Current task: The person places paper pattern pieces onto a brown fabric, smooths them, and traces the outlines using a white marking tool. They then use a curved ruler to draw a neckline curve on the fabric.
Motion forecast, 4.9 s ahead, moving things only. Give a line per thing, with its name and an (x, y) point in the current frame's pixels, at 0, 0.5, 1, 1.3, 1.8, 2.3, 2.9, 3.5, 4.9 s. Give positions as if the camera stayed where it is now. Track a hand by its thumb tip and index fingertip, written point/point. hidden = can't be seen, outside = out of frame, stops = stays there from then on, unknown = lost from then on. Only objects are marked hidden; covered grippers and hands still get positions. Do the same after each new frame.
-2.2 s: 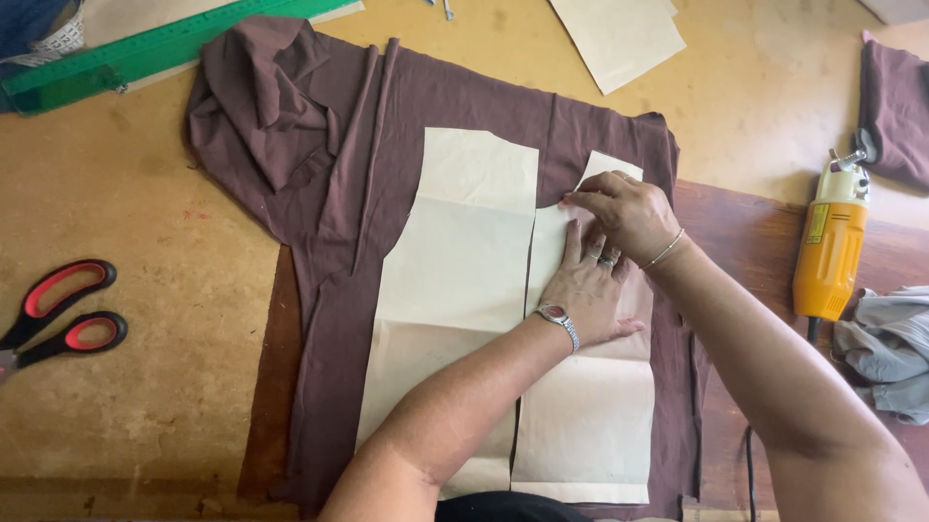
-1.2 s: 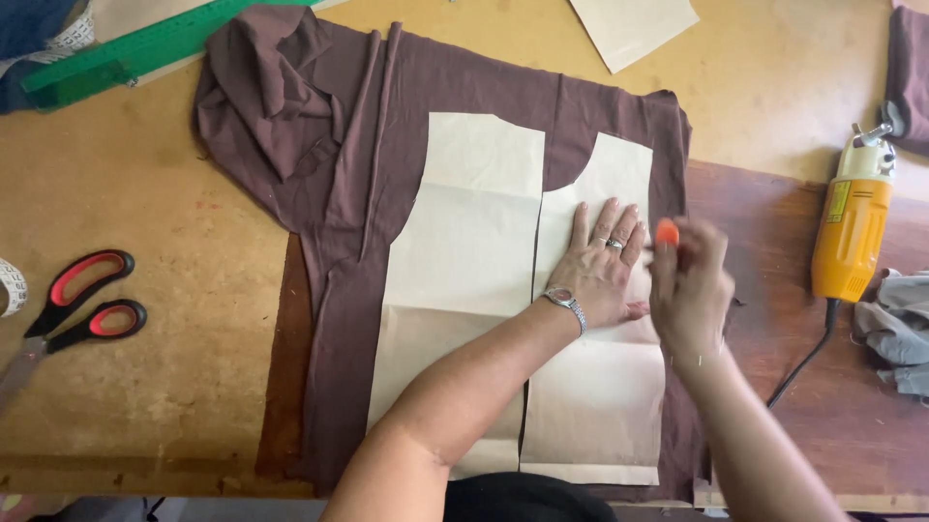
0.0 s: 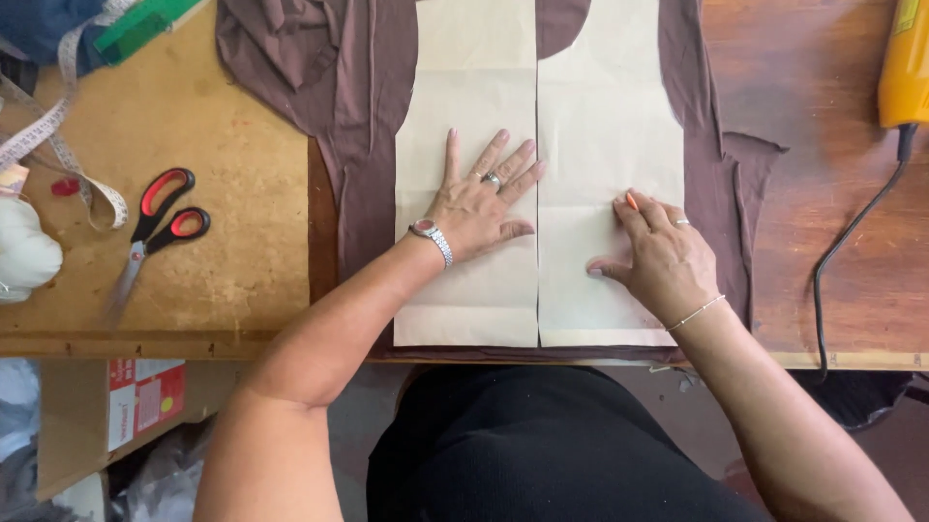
orange tailor's chalk: (631, 202) (629, 203) (626, 217) (475, 340) (397, 358) (411, 359) (455, 356) (489, 352) (385, 119)
left hand: (537, 227)/(545, 165) (540, 264)/(551, 176) (535, 268)/(548, 180) (533, 268)/(544, 179) (533, 265)/(541, 180) (532, 267)/(540, 181) (530, 267)/(539, 181) (529, 268)/(538, 182) (515, 256)/(529, 176)
right hand: (591, 268)/(622, 199) (592, 269)/(619, 202) (617, 251)/(610, 219) (481, 347)/(482, 329) (404, 350)/(394, 347) (418, 352)/(408, 346) (470, 355)/(454, 350) (498, 352)/(485, 348) (388, 108)/(388, 117)

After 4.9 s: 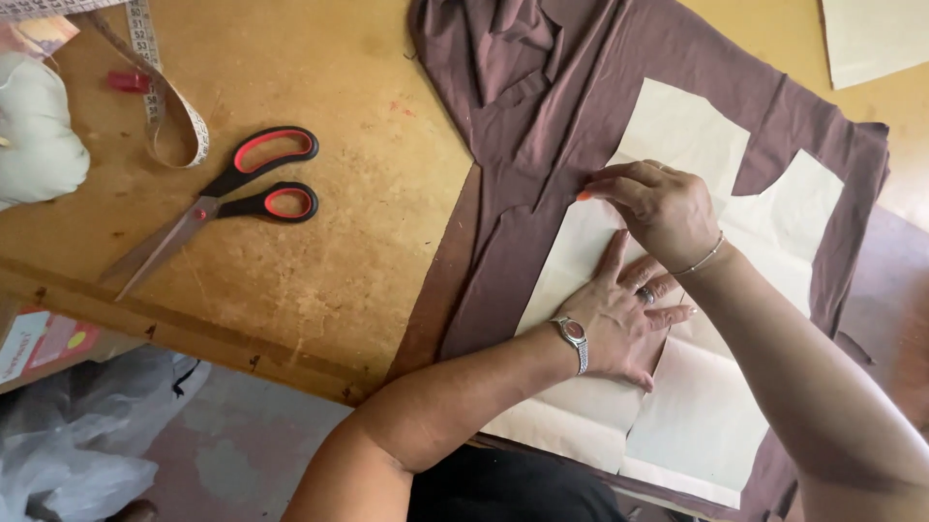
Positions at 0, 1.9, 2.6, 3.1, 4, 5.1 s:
orange tailor's chalk: (584, 196) hidden (614, 167) (617, 140) (722, 227) hidden
right hand: (596, 189)/(587, 195) (602, 87)/(612, 126) (617, 173)/(619, 160) (619, 151)/(619, 137) (723, 231)/(732, 232) (687, 246)/(696, 232)

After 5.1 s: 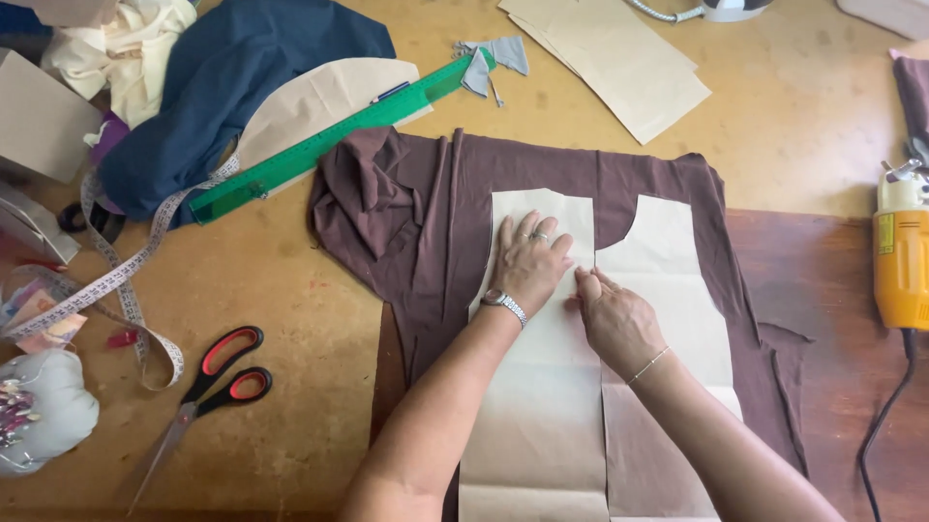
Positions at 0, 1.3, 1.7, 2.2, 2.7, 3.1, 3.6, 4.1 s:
left hand: (571, 258)/(566, 241) (568, 259)/(566, 234) (568, 257)/(568, 224) stops
right hand: (583, 296)/(585, 282) (505, 184)/(510, 188) (556, 181)/(560, 184) (534, 185)/(534, 184) (555, 182)/(555, 183) (563, 192)/(562, 185) (576, 193)/(573, 197) (602, 194)/(599, 194)

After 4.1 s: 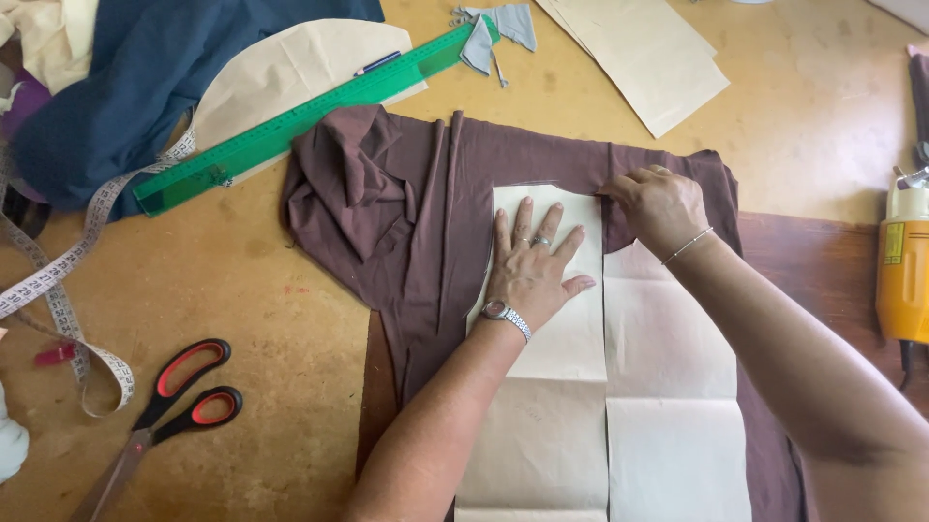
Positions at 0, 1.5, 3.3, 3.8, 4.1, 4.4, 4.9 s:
orange tailor's chalk: hidden outside (455, 458) outside outside outside outside
right hand: (615, 194)/(611, 194) outside (450, 474)/(456, 451) outside outside outside outside

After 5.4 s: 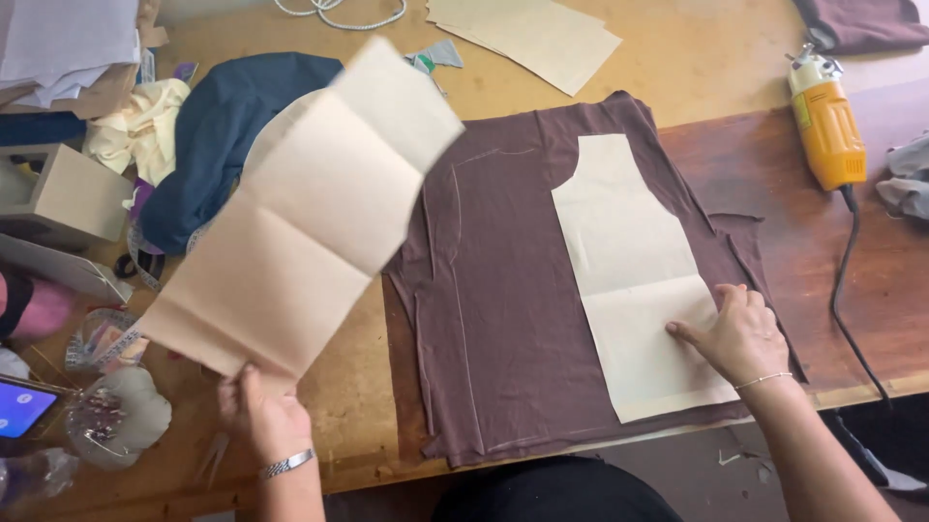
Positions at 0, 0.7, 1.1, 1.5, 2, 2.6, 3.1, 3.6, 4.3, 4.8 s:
orange tailor's chalk: hidden hidden hidden (538, 270) (606, 277) (577, 280) (578, 292) stops
paper pattern piece with shallow neckline: (308, 225) (312, 274) stops
paper pattern piece with deep neckline: (636, 276) (639, 266) (567, 273) (479, 284) (519, 298) (514, 284) (517, 289) (517, 293) (517, 291) (513, 282)
left hand: (257, 367)/(254, 367) (271, 404)/(251, 409) (519, 244)/(496, 221) (452, 242)/(451, 206) (459, 234)/(455, 208) (470, 217)/(473, 209) (472, 220)/(474, 209) (472, 220)/(471, 212) (541, 217)/(514, 193) (525, 249)/(518, 198)
right hand: (670, 326)/(719, 295) (706, 313)/(714, 300) (604, 321)/(551, 275) (526, 327)/(517, 274) (567, 319)/(597, 256) (568, 310)/(564, 268) (571, 320)/(566, 278) (571, 322)/(566, 281) (565, 326)/(564, 278) (565, 338)/(566, 278)

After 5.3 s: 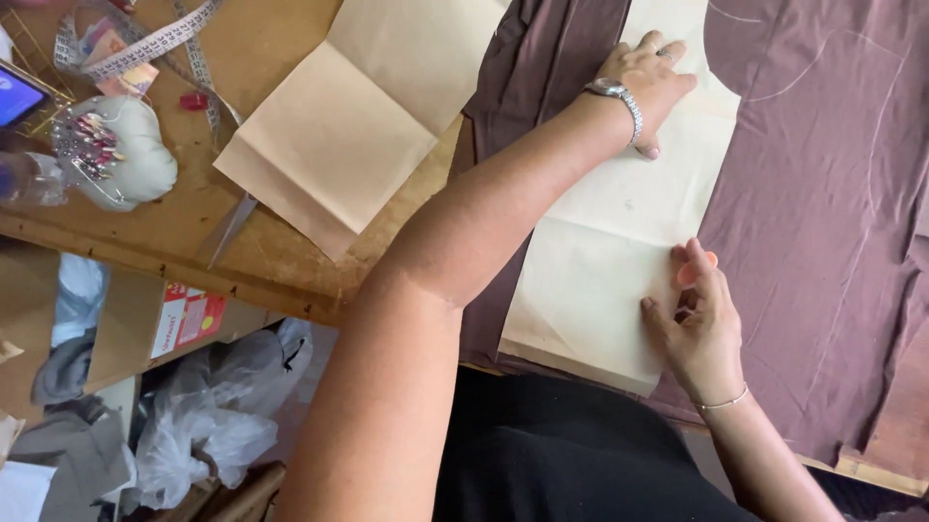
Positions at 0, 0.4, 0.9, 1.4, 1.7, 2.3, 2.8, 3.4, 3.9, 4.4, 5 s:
orange tailor's chalk: (694, 270) (690, 270) (701, 263) (749, 138) (738, 154) (752, 83) (740, 74) (720, 78) (704, 41) outside (686, 164)
paper pattern piece with deep neckline: (617, 203) (620, 207) (616, 213) (616, 213) (616, 213) (616, 213) (616, 213) (616, 213) (616, 213) (616, 213) (589, 207)
left hand: (651, 160)/(675, 97) (691, 135)/(692, 90) (720, 140)/(702, 81) (719, 145)/(706, 62) (721, 147)/(701, 51) (717, 150)/(720, 85) (721, 146)/(719, 87) (720, 146)/(720, 85) (717, 148)/(710, 92) (723, 146)/(717, 88) (667, 125)/(668, 66)
right hand: (652, 305)/(693, 243) (649, 308)/(688, 246) (695, 284)/(683, 259) (752, 150)/(751, 130) (741, 161)/(737, 151) (763, 93)/(763, 77) (749, 87)/(752, 72) (729, 91)/(732, 79) (705, 57)/(709, 57) outside (692, 167)/(696, 166)

